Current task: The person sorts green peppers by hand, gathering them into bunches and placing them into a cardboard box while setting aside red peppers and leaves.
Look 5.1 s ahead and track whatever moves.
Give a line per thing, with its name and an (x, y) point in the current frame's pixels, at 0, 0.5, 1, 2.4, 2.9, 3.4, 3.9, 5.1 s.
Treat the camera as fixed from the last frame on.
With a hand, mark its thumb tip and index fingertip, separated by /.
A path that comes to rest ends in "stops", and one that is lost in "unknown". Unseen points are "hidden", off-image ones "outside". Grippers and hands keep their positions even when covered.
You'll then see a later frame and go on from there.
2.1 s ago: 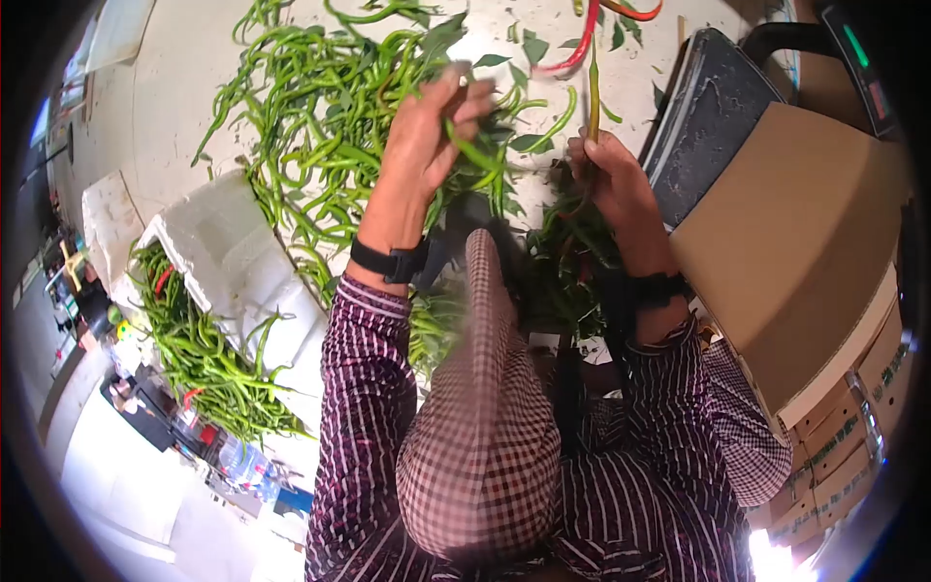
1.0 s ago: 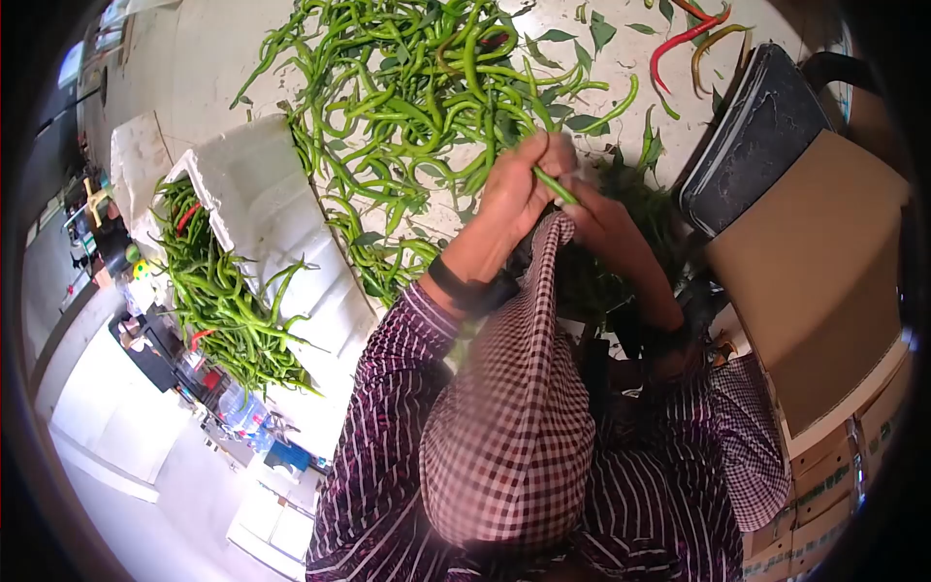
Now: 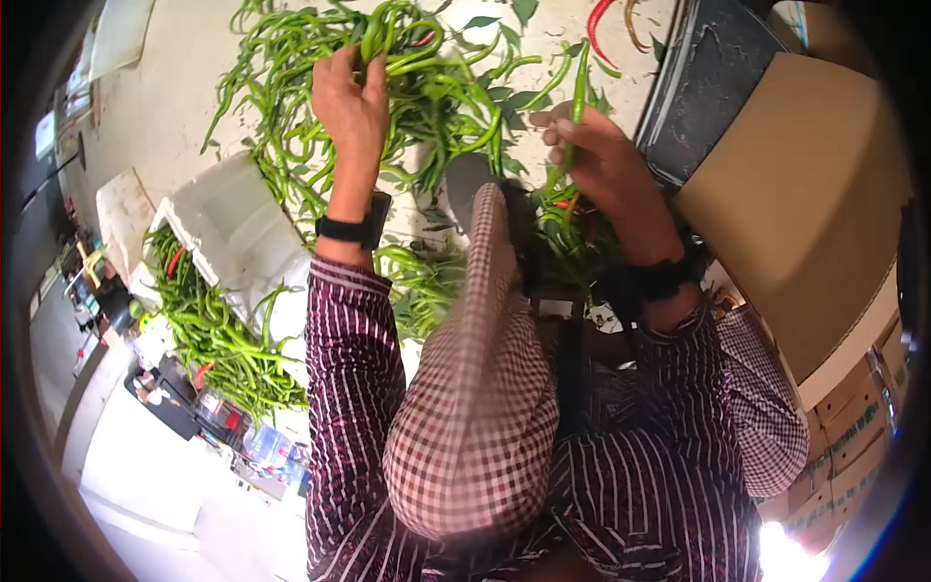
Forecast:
bunch of green peppers: (576, 113) (563, 134) (582, 111) (562, 110) (641, 125) (660, 152) (661, 163) (668, 147)
small handful of green peppers: hidden hidden hidden hidden hidden (516, 171) (597, 120) (521, 68)
left hand: (379, 58)/(362, 55) (449, 144)/(431, 139) (448, 83)/(427, 82) (543, 136)/(532, 132) (505, 106)/(491, 100) (519, 101)/(519, 101) (597, 137)/(579, 131) (519, 57)/(531, 34)
right hand: (563, 124)/(533, 111) (547, 160)/(547, 160) (563, 120)/(562, 124) (542, 126)/(538, 118) (630, 113)/(617, 111) (670, 132)/(658, 130) (630, 164)/(629, 158) (643, 171)/(627, 145)

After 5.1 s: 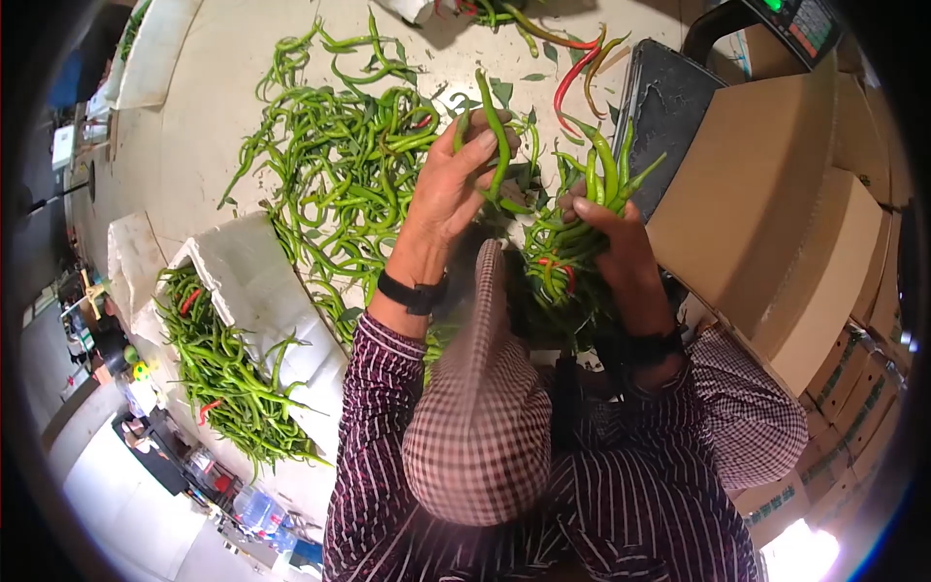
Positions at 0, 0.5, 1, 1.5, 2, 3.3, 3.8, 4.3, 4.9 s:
bunch of green peppers: (605, 186) (669, 249) (720, 356) (716, 400) (701, 403) (687, 385) (815, 417) (801, 408) (856, 350)
small handful of green peppers: (495, 143) (485, 196) (551, 574) (715, 402) (663, 431) hidden hidden hidden hidden
left hand: (492, 135)/(501, 118) (488, 147)/(512, 114) (703, 573)/(753, 448) (716, 449)/(715, 376) (684, 439)/(689, 398) (711, 429)/(734, 350) (824, 460)/(846, 394) (799, 463)/(818, 413) (881, 365)/(873, 335)
right hand: (587, 205)/(577, 191) (658, 270)/(637, 233) (750, 356)/(731, 336) (763, 390)/(734, 356) (763, 394)/(736, 360) (761, 451)/(774, 428) (752, 421)/(746, 406) (815, 438)/(829, 405) (874, 343)/(868, 325)

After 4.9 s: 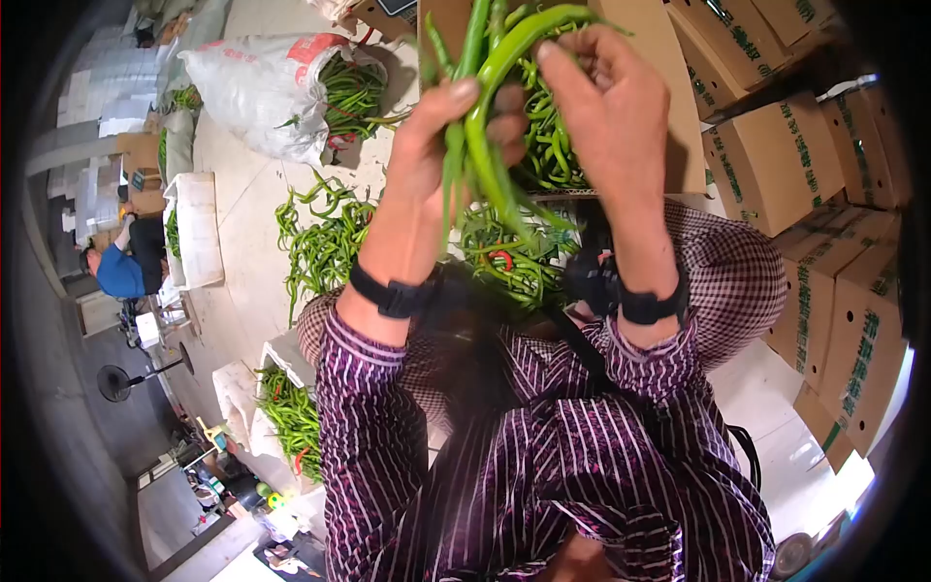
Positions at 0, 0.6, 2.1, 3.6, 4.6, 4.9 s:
bunch of green peppers: (480, 102) (520, 119) hidden hidden hidden hidden
bunch of green peppers: hidden hidden (396, 233) (404, 236) (395, 224) (418, 216)
left hand: (457, 73)/(509, 59) (391, 136)/(412, 103) (403, 270)/(394, 264) (405, 255)/(401, 244) (375, 237)/(373, 232) (362, 235)/(357, 230)
right hand: (549, 51)/(559, 51) (625, 45)/(620, 35) (392, 242)/(398, 248) (399, 247)/(405, 245) (393, 250)/(397, 243) (413, 209)/(409, 215)

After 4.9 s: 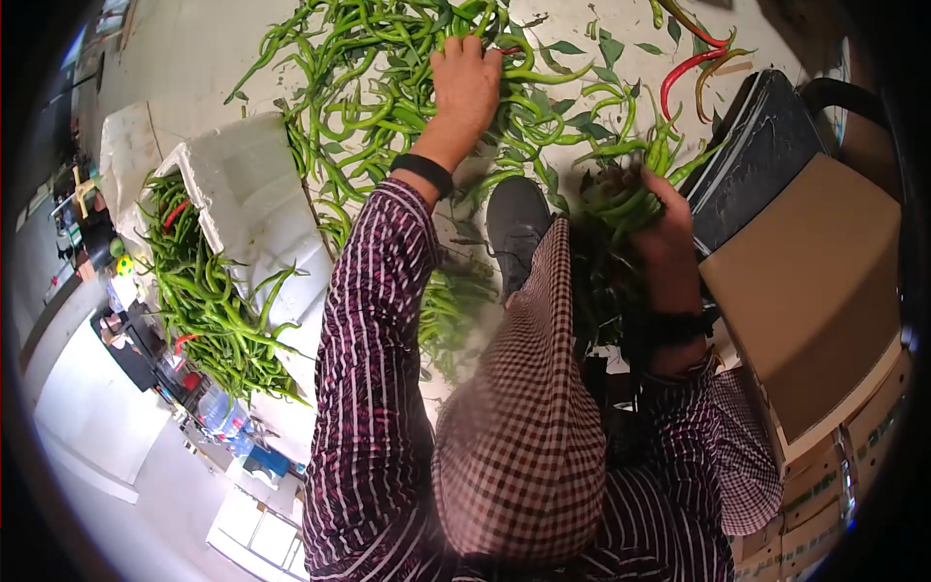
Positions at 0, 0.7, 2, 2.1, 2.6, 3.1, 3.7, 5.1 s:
bunch of green peppers: (644, 186) (649, 191) (682, 221) (687, 232) (670, 233) (712, 267) (764, 424) (714, 475)
small handful of green peppers: hidden hidden (438, 151) (409, 167) (471, 138) (550, 265) outside (677, 548)
left hand: (488, 72)/(488, 59) (448, 105)/(448, 87) (427, 120)/(438, 112) (414, 147)/(410, 132) (464, 150)/(453, 129) (527, 257)/(564, 233) unknown
right hand: (648, 171)/(628, 162) (643, 201)/(629, 202) (672, 239)/(650, 231) (682, 245)/(661, 228) (658, 258)/(643, 251) (707, 279)/(682, 269) (749, 437)/(760, 392) (692, 491)/(708, 462)

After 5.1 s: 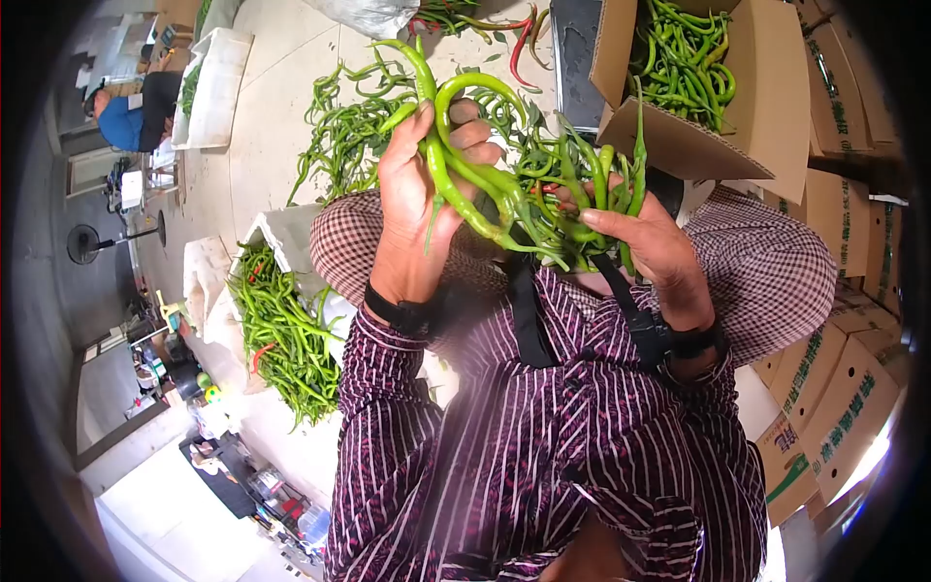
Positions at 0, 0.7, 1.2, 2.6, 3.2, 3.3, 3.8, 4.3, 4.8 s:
bunch of green peppers: (604, 189) (610, 204) (669, 207) (632, 170) (641, 177) (670, 199) (613, 185) (551, 152) (515, 166)
small handful of green peppers: (444, 153) (486, 76) (492, 98) (617, 163) (536, 152) (523, 162) (456, 167) hidden hidden
left hand: (425, 103)/(450, 98) (485, 69)/(522, 41) (517, 86)/(524, 60) (641, 188)/(611, 123) (555, 149)/(556, 145) (532, 149)/(535, 148) (463, 138)/(464, 128) (574, 178)/(547, 142) (509, 149)/(523, 122)
right hand: (590, 213)/(576, 179) (594, 230)/(582, 184) (672, 233)/(658, 200) (656, 162)/(635, 146) (613, 175)/(597, 175) (662, 167)/(636, 169) (607, 164)/(589, 154) (591, 133)/(553, 137) (666, 149)/(648, 133)

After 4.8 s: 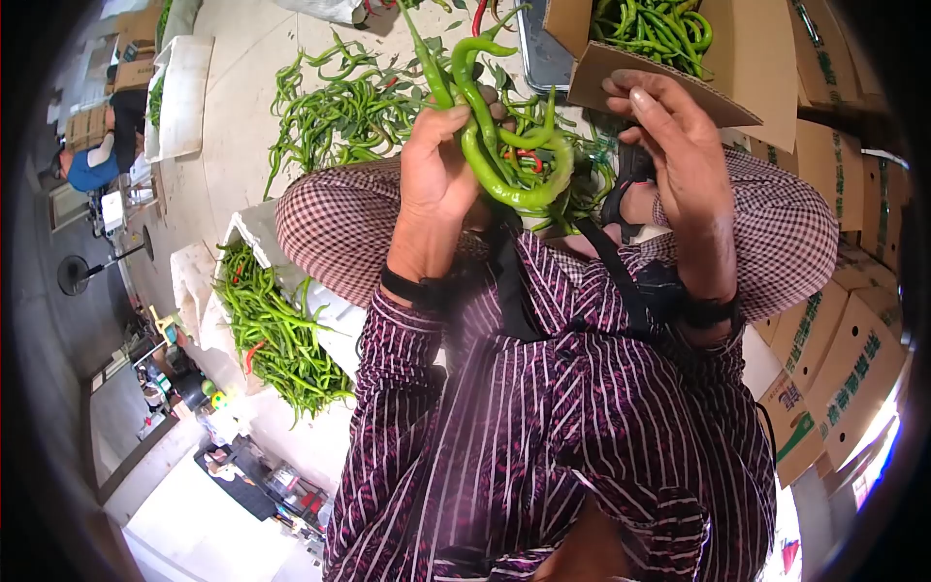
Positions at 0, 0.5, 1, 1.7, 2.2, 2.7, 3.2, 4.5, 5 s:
bunch of green peppers: (480, 131) (482, 130) (463, 119) (397, 86) (376, 86) outside (637, 12) hidden hidden
long curved green pepper: (531, 196) (530, 181) (590, 103) (575, 158) (573, 162) hidden hidden hidden hidden
few green peppers: hidden hidden hidden hidden hidden hidden hidden (385, 172) (403, 145)
left hand: (462, 111)/(477, 81) (463, 95)/(474, 77) (472, 96)/(470, 64) (395, 55)/(383, 12) (377, 62)/(364, 14) outside (184, 113)/(204, 75) (388, 196)/(391, 192) (382, 177)/(378, 178)
right hand: (638, 93)/(617, 79) (563, 173)/(539, 171) (602, 139)/(570, 105) (621, 174)/(606, 134) (615, 186)/(603, 150) (594, 194)/(588, 164) (555, 182)/(553, 153) (380, 176)/(386, 176) (403, 142)/(407, 146)

